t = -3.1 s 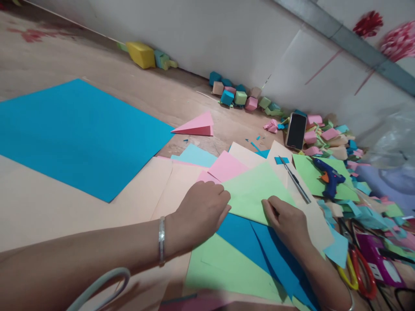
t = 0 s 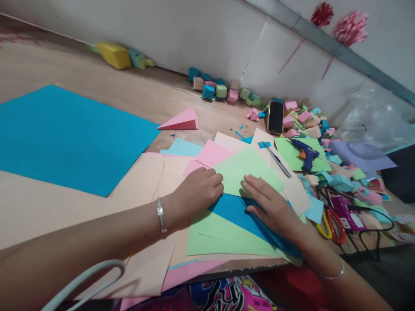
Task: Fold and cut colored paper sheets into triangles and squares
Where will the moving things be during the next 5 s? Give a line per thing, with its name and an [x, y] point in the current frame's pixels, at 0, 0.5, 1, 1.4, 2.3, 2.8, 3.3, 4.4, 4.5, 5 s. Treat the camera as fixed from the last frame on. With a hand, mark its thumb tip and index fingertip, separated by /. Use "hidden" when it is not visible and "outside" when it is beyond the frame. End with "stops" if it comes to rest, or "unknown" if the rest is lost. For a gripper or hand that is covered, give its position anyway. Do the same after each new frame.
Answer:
light green paper sheet: [246, 169] [248, 174] [254, 188] [258, 179] [248, 168] [246, 169] stops
left hand: [220, 191]/[214, 195] [221, 191]/[215, 193] [210, 188]/[215, 193] [214, 185]/[212, 189] [212, 181]/[205, 182] [208, 180]/[205, 187] [207, 190]/[211, 194] [201, 195]/[202, 201] [200, 194]/[201, 201] [216, 184]/[208, 190]
right hand: [247, 209]/[239, 186] [262, 202]/[250, 191] [285, 193]/[275, 184] [267, 187]/[266, 183] [263, 182]/[268, 161] [263, 181]/[263, 164] [249, 194]/[228, 182] [261, 205]/[250, 190] [267, 205]/[256, 189] [284, 170]/[281, 168]

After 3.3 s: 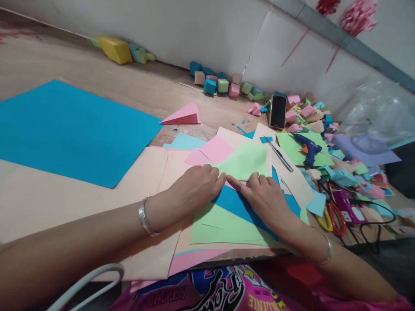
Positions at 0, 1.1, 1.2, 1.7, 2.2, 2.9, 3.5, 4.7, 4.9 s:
metal craft knife: [280, 155] [280, 155] [280, 155] [282, 153] [292, 153] [289, 189] [278, 190] [275, 195] [275, 195]
left hand: [209, 183]/[213, 187] [204, 188]/[204, 194] [202, 187]/[203, 194] [218, 177]/[210, 183] [216, 175]/[222, 157] [220, 172]/[219, 170] [229, 191]/[243, 181] [232, 207]/[243, 187] [232, 208]/[243, 186]
right hand: [250, 187]/[229, 176] [262, 198]/[251, 183] [268, 197]/[257, 183] [285, 164]/[282, 163] [300, 165]/[294, 164] [297, 190]/[287, 190] [289, 196]/[279, 191] [291, 206]/[275, 194] [290, 207]/[274, 194]

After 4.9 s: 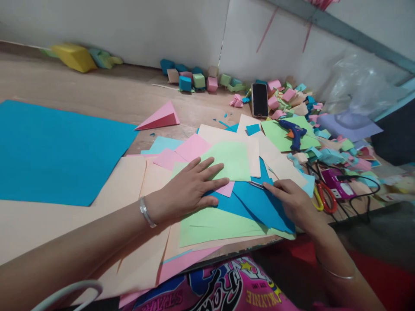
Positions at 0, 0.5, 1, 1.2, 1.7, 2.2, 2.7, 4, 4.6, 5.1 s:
light green paper sheet: [230, 161] [229, 160] [228, 160] [227, 161] [227, 161] [228, 164] [229, 164] [230, 169] stops
metal craft knife: [261, 186] [261, 186] [255, 189] [250, 187] [243, 187] [242, 186] [240, 187] [228, 195] [222, 200] [208, 207]
right hand: [279, 195]/[263, 184] [281, 195]/[265, 184] [275, 198]/[260, 187] [267, 197]/[254, 185] [261, 198]/[248, 185] [261, 196]/[248, 184] [263, 196]/[248, 185] [249, 202]/[237, 193] [246, 207]/[232, 196] [233, 212]/[219, 202]

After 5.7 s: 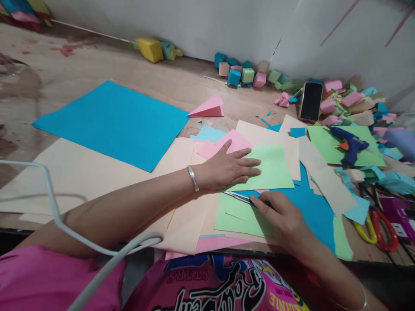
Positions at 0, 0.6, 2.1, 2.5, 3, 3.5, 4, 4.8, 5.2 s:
light green paper sheet: [267, 168] [267, 167] [264, 154] [268, 154] [277, 150] [283, 158] [279, 155] [260, 117] [292, 178]
metal craft knife: [243, 198] [299, 181] [259, 197] [251, 200] [255, 198] [245, 200] [244, 199] [316, 177] [318, 178]
left hand: [249, 179]/[260, 175] [250, 189]/[257, 160] [244, 169]/[245, 167] [243, 174]/[248, 174] [240, 174]/[246, 172] [240, 178]/[245, 178] [239, 176]/[247, 177] [245, 151]/[238, 114] [251, 170]/[263, 171]
right hand: [263, 211]/[249, 197] [312, 201]/[303, 180] [282, 214]/[270, 195] [271, 214]/[260, 197] [275, 215]/[263, 196] [267, 215]/[253, 198] [262, 212]/[251, 198] [331, 199]/[321, 179] [318, 204]/[360, 179]

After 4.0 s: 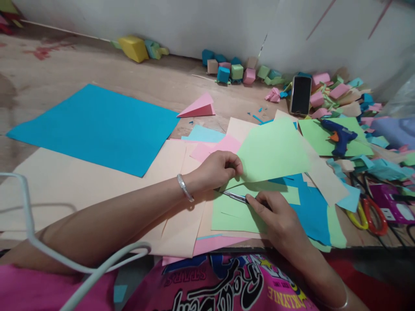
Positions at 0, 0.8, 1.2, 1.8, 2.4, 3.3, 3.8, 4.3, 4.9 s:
light green paper sheet: [271, 151] [249, 114] [284, 173] [264, 174] [266, 184] [267, 177] [262, 174] stops
metal craft knife: [239, 198] [308, 170] [310, 171] stops
left hand: [232, 175]/[241, 175] [236, 149]/[228, 113] [243, 169]/[256, 168] [260, 206]/[263, 202] [241, 192]/[265, 190] [246, 181]/[248, 180] [245, 181]/[249, 156] [255, 184]/[251, 188] [247, 188]/[236, 193]
right hand: [258, 209]/[246, 196] [323, 191]/[313, 172] [310, 197]/[348, 170] [282, 199]/[276, 195] [287, 205]/[284, 199] [283, 203]/[283, 205] [283, 199]/[287, 208] [277, 203]/[270, 204] [288, 210]/[277, 200]

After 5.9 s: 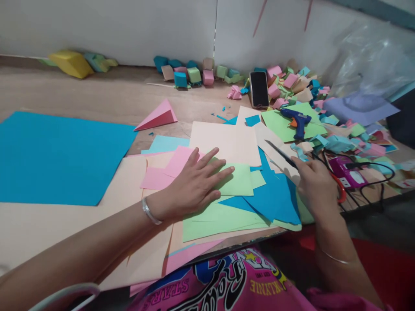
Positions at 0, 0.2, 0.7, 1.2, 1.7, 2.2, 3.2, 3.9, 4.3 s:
light green paper sheet: [233, 180] [234, 178] [227, 173] [229, 174] [230, 175] [230, 174] [230, 174] [232, 174] [233, 175]
metal craft knife: [285, 156] [274, 176] [261, 183] [258, 185] [259, 188] [256, 193] [231, 196] [218, 198] [231, 203]
left hand: [221, 192]/[234, 173] [221, 193]/[232, 175] [219, 191]/[227, 172] [224, 207]/[238, 183] [224, 204]/[237, 183] unknown
right hand: [299, 174]/[289, 160] [298, 192]/[282, 176] [281, 188]/[266, 180] [276, 190]/[261, 182] [279, 195]/[262, 186] [274, 200]/[258, 190] [246, 205]/[234, 194] [232, 206]/[221, 195] [231, 211]/[222, 204]

